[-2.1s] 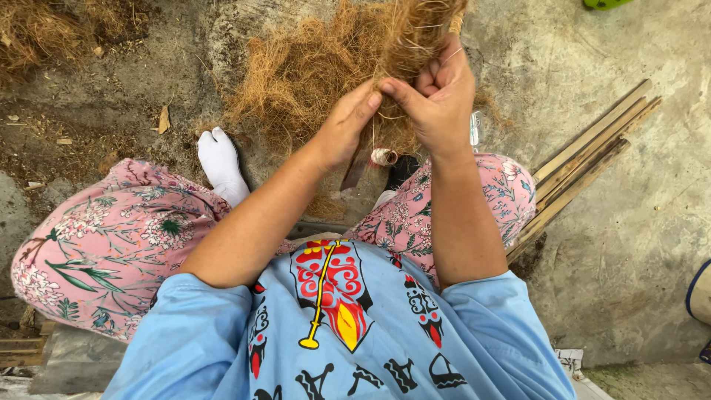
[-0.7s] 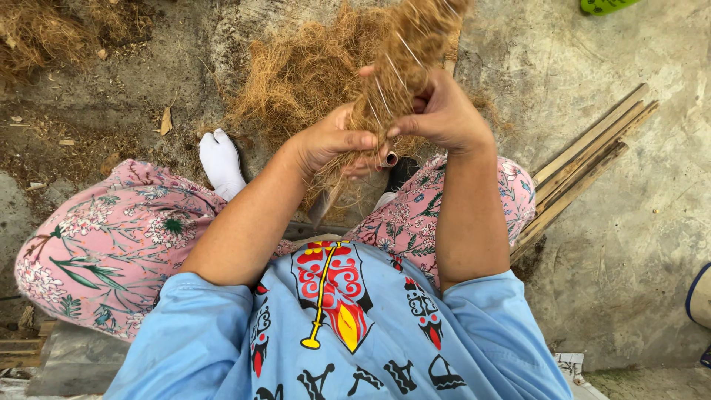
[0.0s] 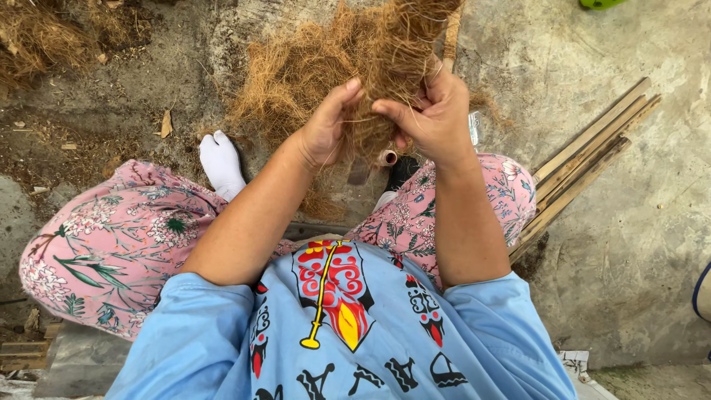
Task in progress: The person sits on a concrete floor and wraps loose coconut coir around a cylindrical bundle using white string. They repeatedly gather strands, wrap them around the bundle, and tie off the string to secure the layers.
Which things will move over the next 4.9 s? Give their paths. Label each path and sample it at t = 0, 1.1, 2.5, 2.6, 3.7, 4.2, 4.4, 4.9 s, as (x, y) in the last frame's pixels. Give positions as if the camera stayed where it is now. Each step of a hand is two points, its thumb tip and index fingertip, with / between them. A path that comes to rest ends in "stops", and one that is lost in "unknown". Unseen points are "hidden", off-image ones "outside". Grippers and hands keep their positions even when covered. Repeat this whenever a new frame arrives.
coir-wrapped wooden pole: (400, 61) (395, 60) (383, 51) (383, 51) (390, 57) (417, 63) (413, 52) (380, 57)
white string: (433, 71) (389, 101) (380, 89) (378, 90) (384, 99) (449, 85) (445, 71) (387, 79)
left hand: (354, 82)/(403, 108) (359, 82)/(387, 116) (380, 92)/(374, 80) (388, 96)/(378, 86) (378, 127)/(385, 115) (378, 109)/(402, 118) (368, 93)/(391, 102) (343, 62)/(384, 100)
right hand: (379, 102)/(391, 62) (381, 126)/(386, 72) (397, 99)/(411, 115) (394, 101)/(406, 116) (389, 114)/(401, 99) (394, 107)/(408, 61) (391, 92)/(416, 54) (401, 88)/(418, 107)

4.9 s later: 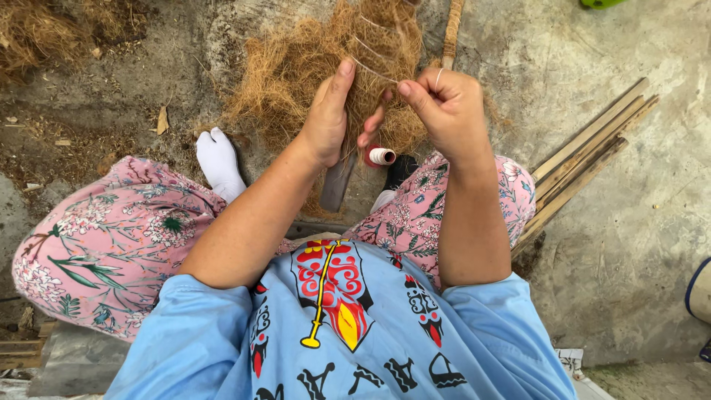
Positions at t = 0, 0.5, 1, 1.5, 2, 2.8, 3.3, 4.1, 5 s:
coir-wrapped wooden pole: (380, 56) (397, 67) (384, 51) (388, 55) (413, 53) (396, 48) (432, 59) (506, 60) (529, 79)
white string: (387, 78) (389, 116) (376, 91) (388, 93) (455, 61) (429, 59) (465, 83) (479, 81) (493, 96)
left hand: (343, 60)/(384, 99) (360, 100)/(385, 155) (342, 67)/(365, 99) (360, 87)/(378, 131) (386, 106)/(392, 106) (376, 81)/(384, 99) (395, 99)/(401, 118) (325, 68)/(325, 66) (338, 95)/(336, 91)
right hand: (401, 87)/(417, 106) (387, 126)/(388, 71) (389, 104)/(405, 109) (392, 107)/(403, 106) (387, 100)/(408, 59) (394, 98)/(410, 113) (397, 116)/(402, 82) (444, 105)/(457, 113) (469, 111)/(479, 103)

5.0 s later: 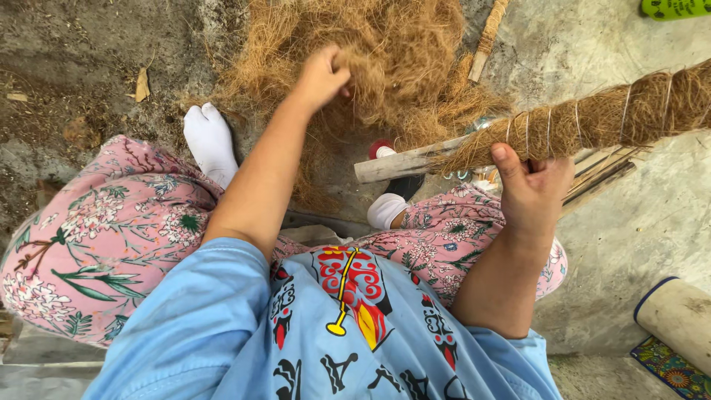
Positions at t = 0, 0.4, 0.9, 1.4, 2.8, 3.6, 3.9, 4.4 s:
coir-wrapped wooden pole: (572, 126) (572, 125) (575, 124) (577, 130) (567, 113) (577, 113) (581, 115) (573, 111)
clump of loose brown coir: (361, 76) (334, 80) (328, 71) (318, 52) (301, 59) (310, 74) (309, 70) (334, 31)
left hand: (350, 75)/(349, 70) (337, 52)/(312, 60) (321, 142)/(334, 122) (345, 81)/(327, 65) (293, 48)/(263, 39) (337, 99)/(324, 99) (334, 98)/(308, 91) (334, 69)/(317, 53)
right hand: (498, 145)/(510, 134) (499, 145)/(516, 125) (497, 144)/(512, 126) (501, 148)/(517, 130) (477, 139)/(487, 135) (479, 143)/(487, 152) (481, 147)/(488, 155) (479, 140)/(488, 136)

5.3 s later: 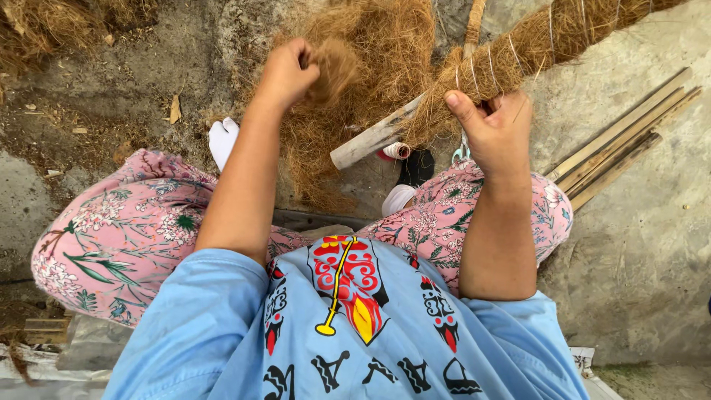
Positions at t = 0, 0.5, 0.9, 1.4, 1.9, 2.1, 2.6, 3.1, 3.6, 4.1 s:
coir-wrapped wooden pole: (524, 50) (500, 58) (491, 58) (483, 61) (476, 63) (469, 63) (459, 72) (459, 68) (450, 62) (445, 60)
clump of loose brown coir: (331, 69) (381, 67) (396, 67) (400, 79) (413, 107) (412, 117) (404, 120) (404, 122) (407, 103) hidden
white string: (492, 72) (512, 86) (516, 77) (523, 82) (522, 73) (520, 74) (503, 87) (520, 83) (507, 69) (440, 87)
left hand: (316, 70)/(312, 62) (361, 86)/(369, 56) (377, 96)/(383, 67) (373, 105)/(389, 105) (390, 120)/(407, 97) (414, 137)/(422, 97) (410, 151)/(421, 133) (394, 95)/(420, 97) (422, 115)/(422, 107) (412, 106)/(419, 103)
right hand: (449, 94)/(459, 96) (434, 100)/(443, 85) (436, 98)/(445, 89) (441, 96)/(473, 114) (440, 95)/(459, 103) (434, 96)/(448, 98) (423, 106)/(431, 86) (432, 100)/(448, 102) (433, 98)/(476, 92) (421, 107)/(443, 99)

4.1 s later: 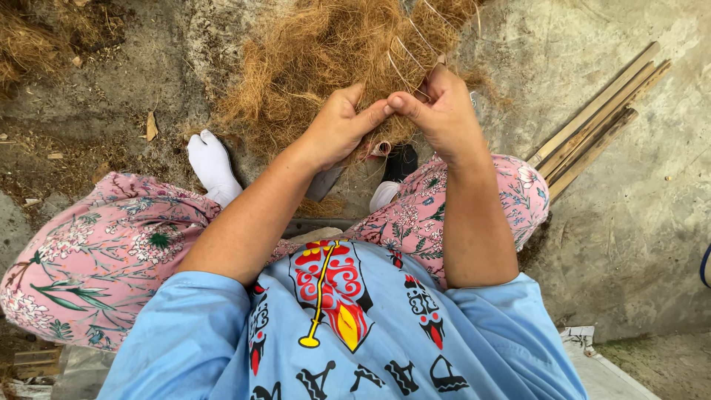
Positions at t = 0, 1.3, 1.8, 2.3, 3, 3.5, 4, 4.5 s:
white string: (411, 80) (415, 83) (399, 78) (397, 97) (428, 66) (442, 61) (449, 76) (442, 69)
left hand: (386, 101)/(394, 99) (403, 114)/(386, 94) (393, 92)/(388, 84) (372, 142)/(393, 128) (365, 90)/(399, 99) (378, 104)/(388, 72) (360, 96)/(394, 98) (394, 129)/(379, 69)
right hand: (394, 101)/(416, 92) (404, 103)/(439, 85) (405, 105)/(428, 130) (395, 120)/(400, 81) (391, 95)/(403, 51) (394, 87)/(406, 48) (385, 133)/(412, 55) (380, 97)/(414, 75)

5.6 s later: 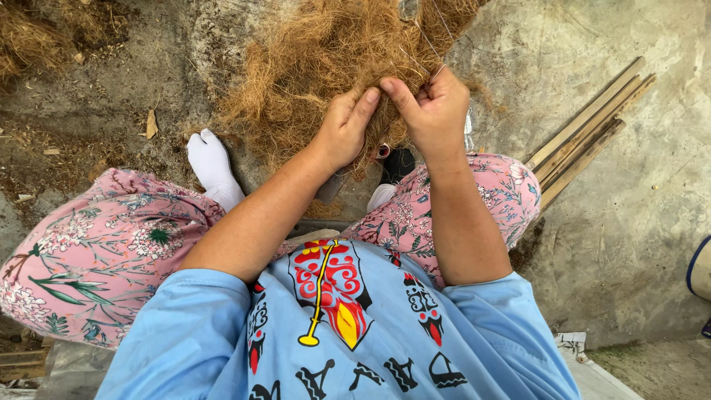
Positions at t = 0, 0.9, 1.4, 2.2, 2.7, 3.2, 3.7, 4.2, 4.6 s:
coir-wrapped wooden pole: (420, 53) (434, 64) (407, 50) (447, 45) (459, 58) (455, 50) (433, 49) (427, 50) (425, 50)
white string: (439, 67) (376, 105) (398, 80) (406, 64) (403, 85) (414, 62) (395, 75) (388, 78) (389, 73)
left hand: (375, 94)/(390, 86) (378, 118)/(376, 105) (364, 78)/(372, 71) (399, 115)/(388, 93) (398, 125)/(378, 107) (387, 102)/(369, 107) (381, 92)/(367, 105) (375, 90)/(364, 79) (387, 107)/(369, 63)
right hand: (386, 82)/(398, 66) (358, 126)/(368, 126) (404, 100)/(415, 118) (404, 77)/(401, 64) (399, 95)/(404, 82) (398, 65)/(403, 59) (392, 102)/(392, 66) (387, 108)/(379, 67) (393, 100)/(380, 64)

